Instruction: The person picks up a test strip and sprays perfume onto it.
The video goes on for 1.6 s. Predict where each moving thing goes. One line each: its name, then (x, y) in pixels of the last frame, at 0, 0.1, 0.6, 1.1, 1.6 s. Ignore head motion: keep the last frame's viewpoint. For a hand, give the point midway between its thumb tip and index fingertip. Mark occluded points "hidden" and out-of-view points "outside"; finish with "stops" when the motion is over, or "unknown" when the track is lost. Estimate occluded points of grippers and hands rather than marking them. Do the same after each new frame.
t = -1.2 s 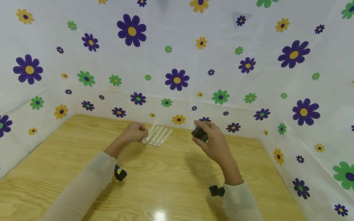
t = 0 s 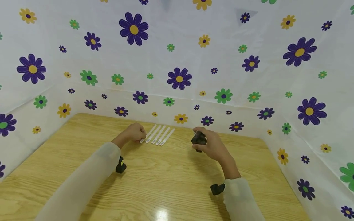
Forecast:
black perfume bottle: (199, 141) (198, 141) (194, 140) stops

